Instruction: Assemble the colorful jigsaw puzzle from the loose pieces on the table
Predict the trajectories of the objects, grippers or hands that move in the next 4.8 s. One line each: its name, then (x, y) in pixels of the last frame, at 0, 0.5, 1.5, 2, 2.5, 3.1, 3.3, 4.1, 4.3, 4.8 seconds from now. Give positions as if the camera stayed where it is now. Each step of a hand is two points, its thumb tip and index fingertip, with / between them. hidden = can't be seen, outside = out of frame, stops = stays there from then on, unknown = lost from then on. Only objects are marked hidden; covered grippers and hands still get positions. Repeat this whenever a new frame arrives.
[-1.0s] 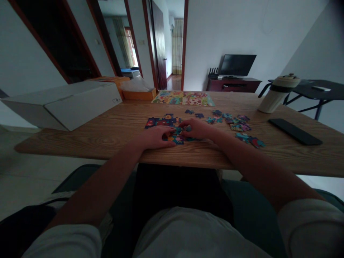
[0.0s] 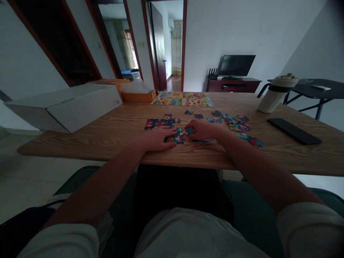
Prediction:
teal and pink puzzle piece: (189, 131) (190, 131) (182, 130) (188, 131) (187, 129) (185, 131) (186, 131) (182, 130) stops
purple and white puzzle piece: (198, 140) (198, 140) (198, 140) (198, 140) (198, 140) (198, 140) (198, 140) (193, 137) (187, 138) (184, 138)
left hand: (176, 144)/(178, 133) (175, 145)/(177, 133) (174, 143)/(175, 133) (174, 142)/(176, 135) (174, 143)/(176, 135) (182, 145)/(185, 135) (181, 144)/(184, 135) (180, 140)/(182, 134) (179, 140)/(182, 134) (180, 142)/(184, 137)
right hand: (190, 136)/(184, 130) (191, 135)/(186, 127) (176, 137)/(175, 131) (189, 134)/(188, 130) (186, 134)/(187, 128) (186, 134)/(184, 131) (188, 134)/(185, 132) (194, 143)/(190, 135) (188, 143)/(186, 137) (188, 141)/(185, 138)

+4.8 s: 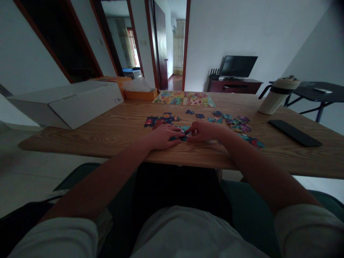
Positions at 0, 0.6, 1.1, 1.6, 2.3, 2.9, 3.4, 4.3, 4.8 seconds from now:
white and teal puzzle piece: hidden hidden hidden (205, 136) (188, 136) stops
right hand: (188, 140)/(185, 137) (187, 140)/(187, 135) (188, 139)/(190, 134) (204, 143)/(204, 136) (190, 141)/(190, 136) (193, 138)/(191, 133) (248, 109)/(245, 109) (241, 141)/(241, 134) (238, 140)/(240, 132)

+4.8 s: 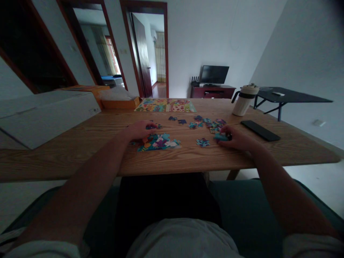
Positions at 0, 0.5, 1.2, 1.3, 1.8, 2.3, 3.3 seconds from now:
teal leafy puzzle piece: (221, 137) (197, 125) (175, 135) stops
left hand: (157, 129)/(157, 126) (156, 129)/(157, 128) (163, 135)/(165, 131) (165, 136)/(168, 132) (168, 142)/(172, 139) (168, 142)/(173, 139) (152, 127)/(154, 126)
right hand: (218, 142)/(219, 134) (198, 128)/(191, 120) (174, 131)/(171, 130) (174, 132)/(172, 131) (177, 136)/(176, 135) (178, 138)/(173, 135) (206, 107)/(206, 107)

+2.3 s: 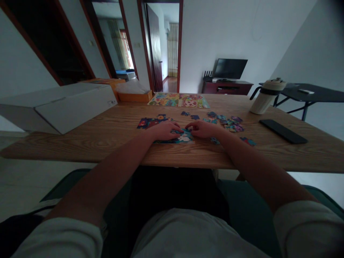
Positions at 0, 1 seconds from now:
left hand: (180, 136)/(184, 134) (165, 121)/(166, 119)
right hand: (190, 133)/(185, 130) (222, 102)/(222, 102)

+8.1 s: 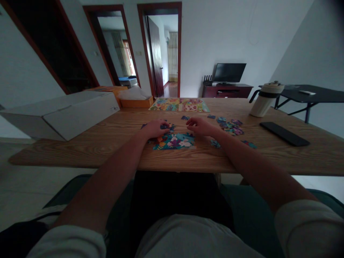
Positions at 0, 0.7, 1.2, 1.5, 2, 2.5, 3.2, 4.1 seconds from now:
turquoise puzzle piece: (201, 128) (201, 128) (201, 128) (201, 128) (201, 128) (202, 126) (211, 115) (211, 122)
left hand: (168, 130)/(169, 128) (170, 134)/(172, 132) (164, 126)/(166, 125) (147, 110)/(149, 107) (144, 109)/(146, 106) (146, 110)/(147, 108) (162, 122)/(162, 121) (168, 136)/(167, 129)
right hand: (187, 128)/(186, 126) (186, 130)/(187, 129) (192, 122)/(191, 121) (210, 108)/(209, 106) (204, 124)/(205, 122) (204, 131)/(203, 126) (213, 115)/(211, 112) (216, 113)/(216, 109)

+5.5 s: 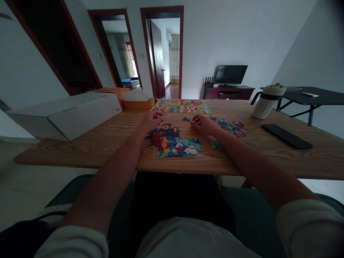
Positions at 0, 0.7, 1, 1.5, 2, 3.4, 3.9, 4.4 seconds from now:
navy blue puzzle piece: (195, 120) (155, 121) (151, 127) (152, 126) (152, 126) (153, 127) hidden hidden
navy puzzle piece with orange spot: (187, 120) (187, 120) (187, 120) (187, 120) (187, 120) hidden (163, 116) hidden
left hand: (163, 119)/(164, 117) (153, 122)/(156, 122) (149, 126)/(152, 125) (150, 127)/(152, 127) (154, 127)/(153, 126) (151, 123)/(153, 120) (153, 127)/(157, 122) unknown
right hand: (192, 124)/(192, 123) (190, 125)/(188, 123) (191, 129)/(189, 129) (193, 130)/(190, 129) (208, 115)/(206, 114) unknown

